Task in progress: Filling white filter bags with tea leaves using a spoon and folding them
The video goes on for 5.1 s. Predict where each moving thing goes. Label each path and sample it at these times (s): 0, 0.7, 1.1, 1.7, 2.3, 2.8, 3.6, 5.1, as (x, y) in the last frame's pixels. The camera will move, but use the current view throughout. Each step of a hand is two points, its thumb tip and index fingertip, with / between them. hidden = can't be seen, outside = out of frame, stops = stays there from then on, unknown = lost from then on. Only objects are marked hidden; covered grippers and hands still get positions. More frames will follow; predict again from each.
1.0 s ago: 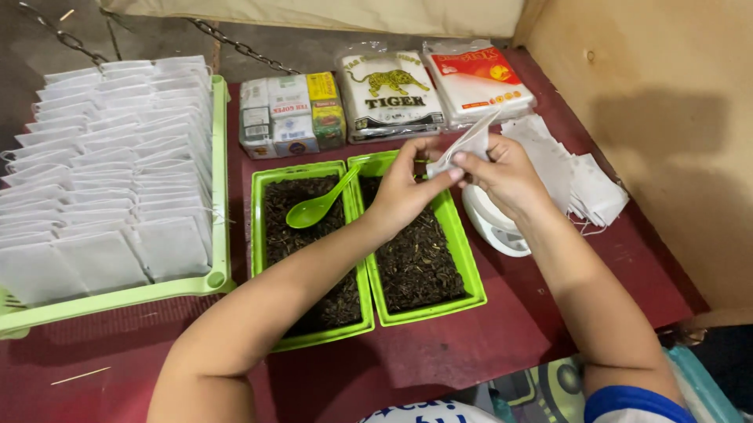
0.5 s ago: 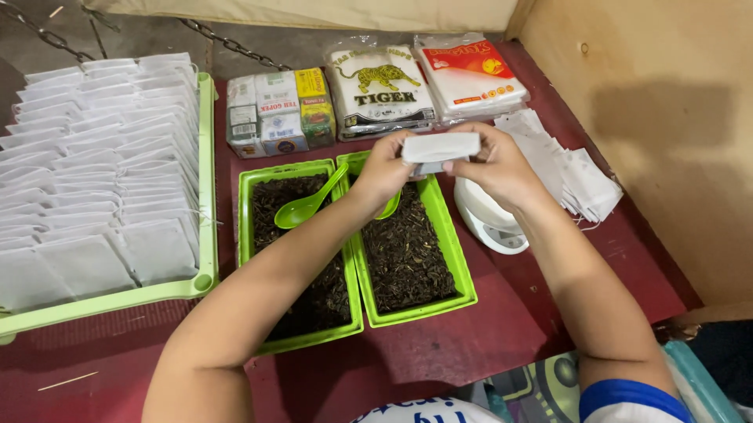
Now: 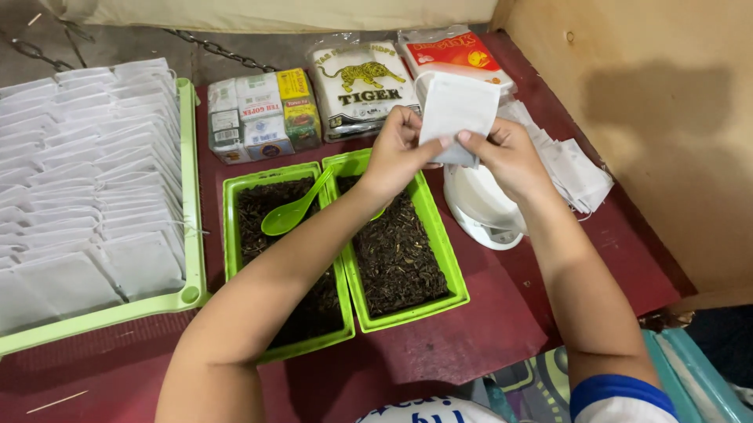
white filter bag with tea leaves: (456, 118) (498, 132) (500, 144) (495, 147) (495, 147) (493, 148) (497, 131) (77, 248)
left hand: (442, 138)/(421, 126) (474, 157)/(469, 145) (467, 166)/(465, 153) (458, 159)/(454, 146) (460, 161)/(455, 149) (459, 163)/(452, 152) (465, 168)/(451, 131) (87, 245)/(88, 220)
right hand: (458, 133)/(459, 133) (514, 132)/(539, 76) (520, 141)/(516, 115) (546, 121)/(542, 107) (546, 122)/(544, 110) (524, 128)/(517, 118) (535, 117)/(527, 113) (126, 217)/(92, 195)

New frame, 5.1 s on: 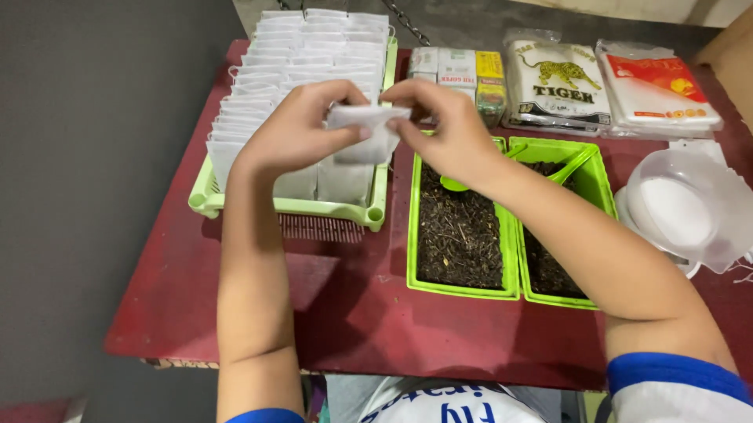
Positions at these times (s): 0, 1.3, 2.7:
white filter bag with tea leaves: (366, 133) (334, 175) (340, 170)
left hand: (361, 135)/(367, 116) (313, 158)/(328, 155) (313, 138)/(332, 150)
right hand: (391, 123)/(382, 97) (359, 195)/(340, 145) (335, 224)/(334, 196)

